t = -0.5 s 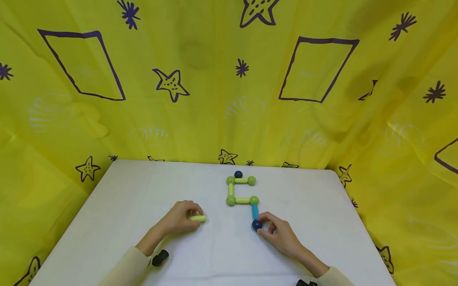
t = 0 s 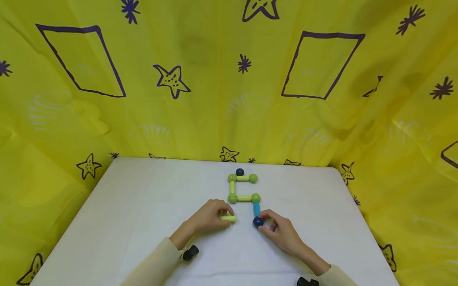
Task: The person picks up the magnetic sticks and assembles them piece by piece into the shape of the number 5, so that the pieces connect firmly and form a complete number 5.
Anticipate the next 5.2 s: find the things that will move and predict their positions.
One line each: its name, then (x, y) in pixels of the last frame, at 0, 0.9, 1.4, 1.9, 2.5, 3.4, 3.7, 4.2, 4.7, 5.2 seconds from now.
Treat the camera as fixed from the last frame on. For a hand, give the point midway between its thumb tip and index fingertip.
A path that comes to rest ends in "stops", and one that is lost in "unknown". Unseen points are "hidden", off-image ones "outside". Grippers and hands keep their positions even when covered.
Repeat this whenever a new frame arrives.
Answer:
light green magnetic stick: (228, 218) (244, 221) stops
left hand: (235, 220) (251, 224) (252, 224) (252, 223) (247, 190) (243, 166) (244, 167) (244, 171) (244, 172) (242, 169)

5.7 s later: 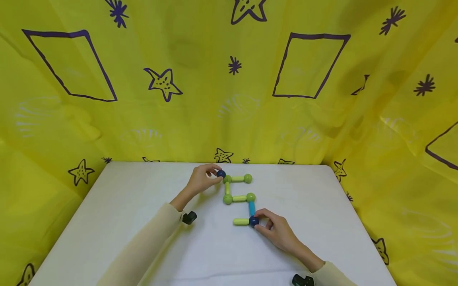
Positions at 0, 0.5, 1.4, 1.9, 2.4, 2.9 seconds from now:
dark blue magnetic ball: (221, 174) (211, 186) (218, 209) (222, 212) (225, 214) (226, 215)
left hand: (225, 175) (216, 186) (222, 209) (227, 214) (230, 216) (230, 217)
right hand: (258, 223) (257, 219) (255, 215) stops

